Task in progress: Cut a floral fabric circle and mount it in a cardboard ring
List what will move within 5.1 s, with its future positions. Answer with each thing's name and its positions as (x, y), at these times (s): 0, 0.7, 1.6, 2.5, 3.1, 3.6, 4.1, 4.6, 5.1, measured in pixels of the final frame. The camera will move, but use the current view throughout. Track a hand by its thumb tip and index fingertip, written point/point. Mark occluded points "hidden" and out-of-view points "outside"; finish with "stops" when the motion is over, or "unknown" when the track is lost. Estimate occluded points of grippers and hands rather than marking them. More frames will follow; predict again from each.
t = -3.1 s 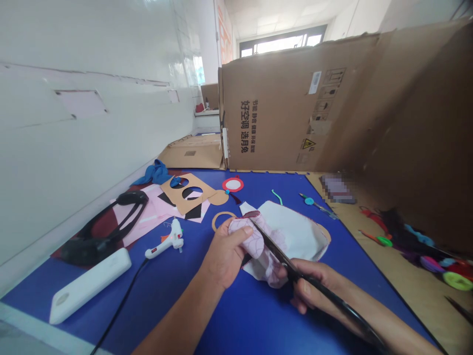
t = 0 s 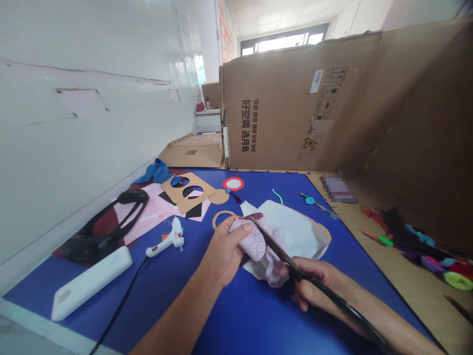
left hand: (256, 223)/(250, 224) (257, 224)/(250, 225) (256, 228)/(247, 222) (253, 228)/(243, 221) (254, 229)/(244, 222) (253, 229)/(244, 223) (252, 228)/(240, 221) (252, 227)/(240, 221) (243, 216)/(237, 222)
right hand: (296, 285)/(275, 281) (295, 287)/(277, 285) (296, 284)/(278, 284) (301, 273)/(274, 277) (302, 276)/(277, 280) (300, 279)/(276, 278) (295, 283)/(285, 283) (292, 283)/(285, 281) (289, 278)/(284, 279)

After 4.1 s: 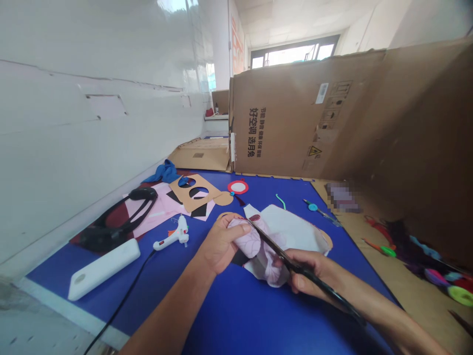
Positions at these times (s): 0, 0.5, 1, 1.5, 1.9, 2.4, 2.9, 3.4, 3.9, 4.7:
lilac floral fabric circle: (245, 238) (245, 237) (244, 235) (242, 235) (241, 237) (243, 236) (245, 222) (243, 214) (234, 219) (232, 219)
large black scissors: (287, 261) (289, 260) (287, 259) (287, 259) (286, 260) (286, 258) (282, 251) (276, 247) (268, 252) (270, 254)
left hand: (254, 227)/(243, 221) (254, 225)/(243, 220) (246, 215)/(240, 221) (246, 215)/(240, 222) (244, 215)/(238, 222) (246, 216)/(240, 220) (245, 216)/(243, 213) (232, 211)/(245, 215) (240, 212)/(237, 216) (236, 209)/(237, 207)
right hand: (291, 279)/(283, 281) (288, 279)/(283, 279) (287, 275)/(282, 278) (289, 276)/(282, 279) (288, 275)/(280, 280) (284, 272)/(277, 276) (280, 262)/(272, 265) (272, 253)/(264, 257) (261, 259)/(256, 261) (274, 258)/(260, 268)

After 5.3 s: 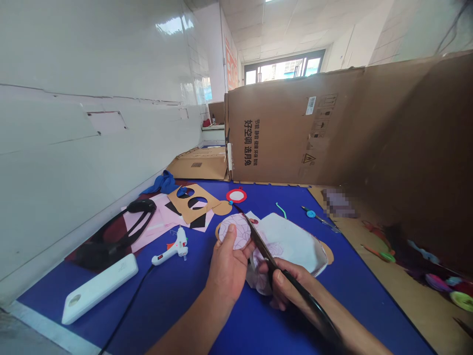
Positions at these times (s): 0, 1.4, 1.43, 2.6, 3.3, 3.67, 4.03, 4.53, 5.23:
left hand: (236, 222)/(239, 220) (237, 222)/(239, 219) (237, 222)/(239, 219) (242, 226)/(239, 222) stops
right hand: (271, 272)/(262, 280) (272, 275)/(262, 280) (272, 275)/(262, 280) (274, 278)/(265, 287) (270, 280)/(262, 281) (271, 277)/(261, 281) (270, 280)/(260, 281) (276, 279)/(264, 287) (278, 279)/(263, 284)

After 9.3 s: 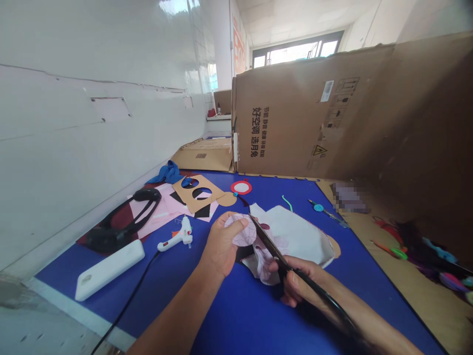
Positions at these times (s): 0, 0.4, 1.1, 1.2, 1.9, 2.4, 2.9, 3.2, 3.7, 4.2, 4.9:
left hand: (252, 219)/(244, 218) (251, 218)/(244, 218) (247, 215)/(239, 219) (247, 216)/(239, 221) (250, 218)/(242, 221) (252, 220)/(242, 223) (252, 220)/(241, 224) (249, 217)/(241, 222) (243, 212)/(239, 218) (253, 222)/(249, 223) (250, 220)/(245, 220)

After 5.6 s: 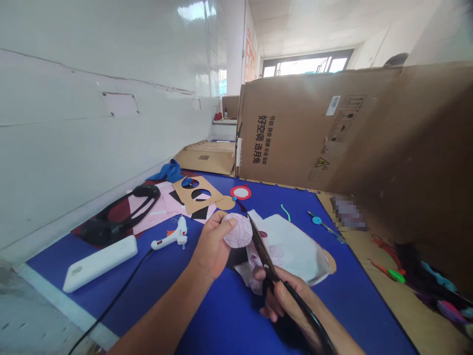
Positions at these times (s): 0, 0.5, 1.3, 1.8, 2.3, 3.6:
right hand: (275, 282)/(253, 280) (279, 282)/(255, 286) (281, 286)/(255, 288) (284, 288)/(252, 289) (280, 288)/(252, 288) (274, 287)/(249, 286)

